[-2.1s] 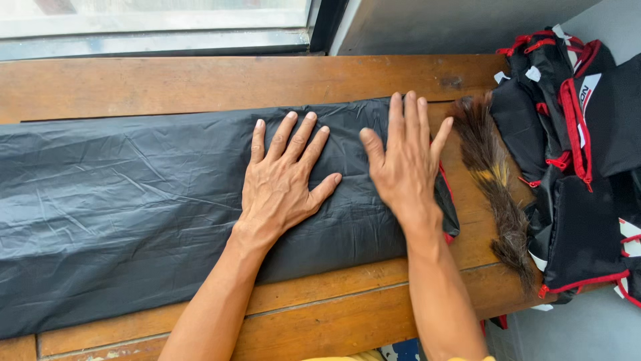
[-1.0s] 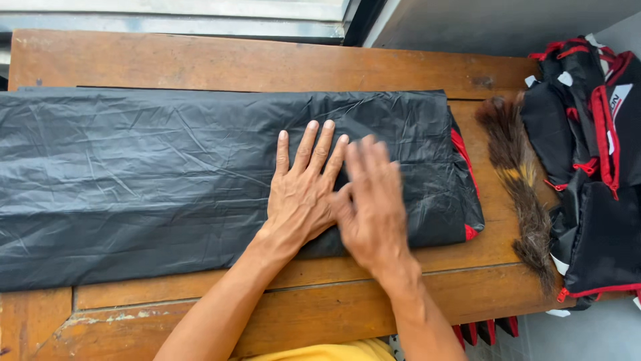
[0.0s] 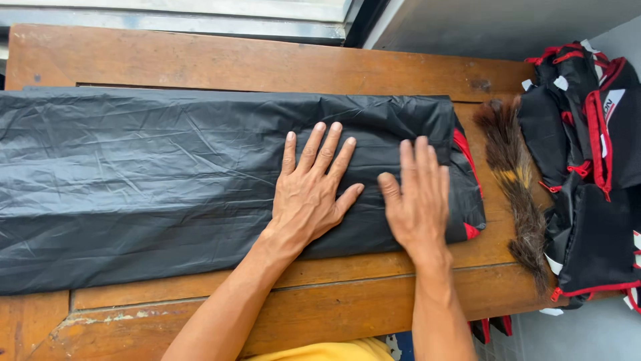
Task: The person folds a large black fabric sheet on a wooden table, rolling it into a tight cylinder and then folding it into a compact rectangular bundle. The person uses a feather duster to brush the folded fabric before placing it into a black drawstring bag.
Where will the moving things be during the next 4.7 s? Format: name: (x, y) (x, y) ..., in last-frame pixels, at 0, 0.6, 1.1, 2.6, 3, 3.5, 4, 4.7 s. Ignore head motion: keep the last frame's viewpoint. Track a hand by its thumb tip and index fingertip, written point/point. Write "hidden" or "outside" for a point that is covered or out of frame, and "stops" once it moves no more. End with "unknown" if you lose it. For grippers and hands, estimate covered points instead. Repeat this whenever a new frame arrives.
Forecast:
black fabric sheet with red trim: (220, 183) (224, 182) (226, 181) (250, 185) (243, 184) (253, 182) (251, 182) (238, 180)
left hand: (362, 186)/(353, 139) (362, 187)/(354, 141) (366, 179)/(363, 117) (289, 156)/(266, 102) (282, 152)/(264, 98) (281, 149)/(262, 98) (281, 151)/(262, 98) (145, 113)/(131, 69)
right hand: (383, 177)/(407, 141) (385, 201)/(409, 160) (332, 149)/(350, 103) (357, 139)/(372, 104) (255, 164)/(277, 111) (356, 126)/(392, 99) (303, 129)/(334, 89) (301, 127)/(334, 89)

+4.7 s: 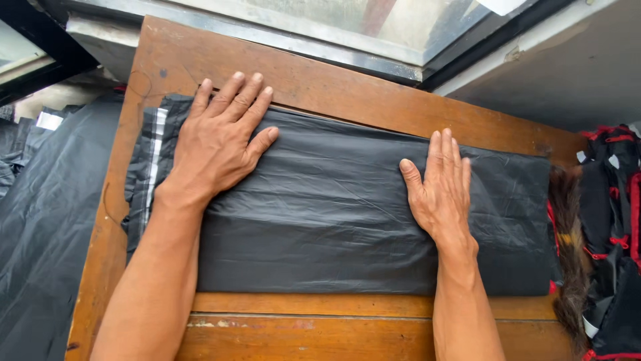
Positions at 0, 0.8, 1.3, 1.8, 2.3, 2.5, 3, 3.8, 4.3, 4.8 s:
black fabric sheet with red trim: (340, 207) (346, 205) (355, 213) (362, 214) (349, 218) (349, 211) (330, 200) (357, 205) (382, 212) (382, 211)
left hand: (277, 131)/(273, 87) (272, 123)/(273, 83) (428, 269)/(427, 200) (289, 248)/(263, 189) (280, 168)/(269, 130) (242, 138)/(251, 109) (231, 127)/(232, 91) (243, 123)/(248, 95) (405, 229)/(409, 179) (393, 186)/(391, 140)
right hand: (408, 167)/(439, 136) (418, 161)/(453, 137) (352, 216)/(377, 188) (359, 229)/(382, 191) (303, 216)/(329, 168) (213, 205)/(238, 142) (306, 154)/(345, 113) (447, 220)/(486, 193) (433, 218)/(478, 189) (514, 208)/(550, 182)

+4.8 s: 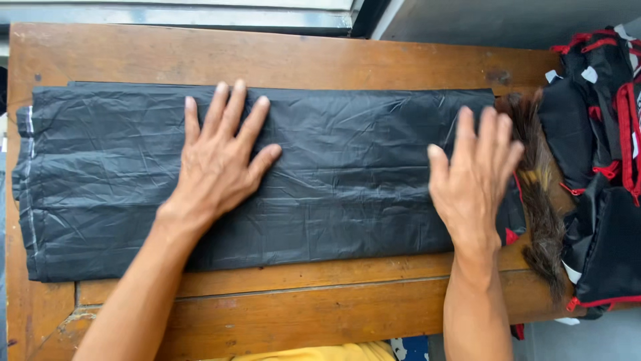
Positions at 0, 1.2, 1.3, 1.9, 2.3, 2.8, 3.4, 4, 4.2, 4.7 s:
black fabric sheet with red trim: (275, 178) (264, 236) (262, 235) (240, 202) (198, 138) (211, 173) (205, 180) (221, 179) (200, 180) (177, 187)
left hand: (278, 149)/(265, 99) (231, 204)/(228, 149) (228, 205)/(227, 146) (142, 174)/(128, 151) (114, 199)/(130, 215) (197, 276)/(176, 256) (356, 169)/(352, 128) (336, 251)/(342, 192) (261, 278)/(261, 214) (158, 272)/(183, 238)
right hand: (433, 150)/(467, 111) (367, 192)/(381, 157) (369, 193)/(373, 158) (430, 174)/(439, 152) (429, 185)/(405, 189) (330, 262)/(344, 219) (397, 151)/(420, 113) (397, 169)/(415, 136) (313, 253)/(287, 226) (304, 237)/(270, 225)

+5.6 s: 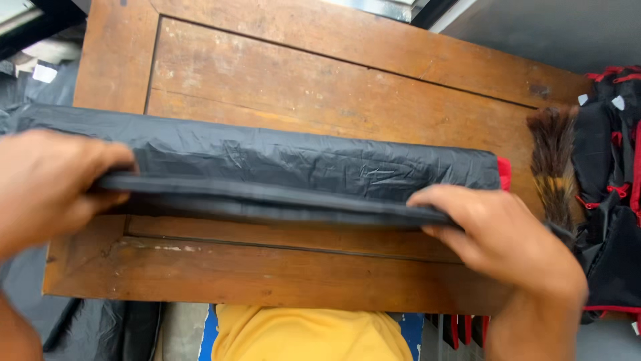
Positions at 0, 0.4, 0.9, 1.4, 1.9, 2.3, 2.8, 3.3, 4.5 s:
black fabric sheet with red trim: (270, 180) (266, 167) (279, 168) (287, 164) (319, 147) (333, 139) (302, 140) (295, 139) (286, 136)
left hand: (122, 196)/(121, 184) (188, 158)/(198, 108) (226, 129)/(252, 110) (423, 180)/(431, 139) (436, 167)/(435, 120) (412, 157)/(432, 119) (428, 161)/(429, 114) (430, 159)/(429, 116) (400, 120)/(385, 127)
right hand: (429, 230)/(415, 205) (390, 153)/(405, 137) (413, 134)/(430, 139) (470, 138)/(472, 127) (465, 135)/(465, 121) (414, 171)/(436, 119) (621, 209)/(586, 172) (484, 198)/(490, 150) (470, 157)/(505, 131)

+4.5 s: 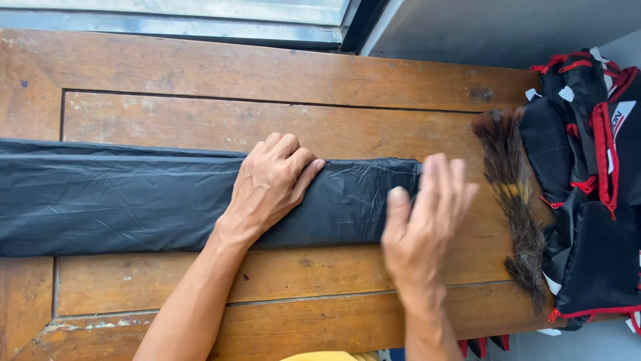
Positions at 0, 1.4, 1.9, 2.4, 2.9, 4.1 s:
black fabric sheet with red trim: (190, 201) (208, 185) (202, 189) (202, 188) (243, 188) (236, 193)
left hand: (319, 160)/(307, 168) (345, 142)/(344, 138) (297, 147)/(285, 148) (298, 146)/(285, 149) (339, 148)/(331, 151) (257, 144)/(245, 136)
right hand: (395, 190)/(427, 158) (355, 193)/(385, 150) (360, 186)/(390, 150) (290, 198)/(321, 148) (327, 192)/(360, 148) (317, 193)/(349, 151)

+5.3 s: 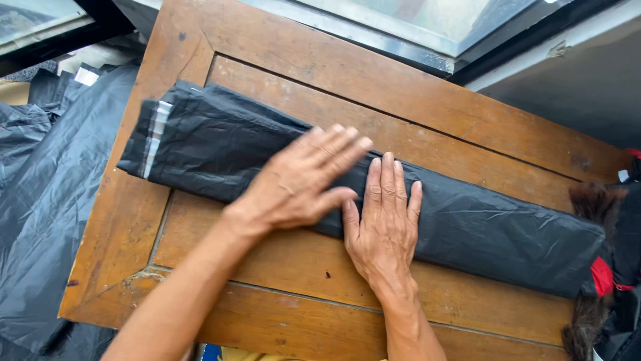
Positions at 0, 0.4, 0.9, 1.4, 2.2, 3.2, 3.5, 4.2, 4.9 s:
black fabric sheet with red trim: (356, 196) (334, 184) (311, 177) (340, 185) (354, 189) (368, 190) (365, 193) (373, 197) (359, 225)
left hand: (359, 197)/(368, 143) (259, 127)/(261, 74) (233, 104)/(234, 89) (231, 100)/(227, 98) (238, 101)/(231, 100) (241, 100)/(233, 104) (244, 102)/(238, 100) (381, 186)/(385, 143) (330, 237)/(335, 189)
right hand: (345, 199)/(373, 161) (342, 198)/(368, 158) (159, 197)/(210, 126) (341, 191)/(388, 151) (357, 188)/(401, 148) (421, 199)/(467, 165) (473, 207)/(514, 183) (535, 228)/(568, 204) (498, 275)/(501, 214)

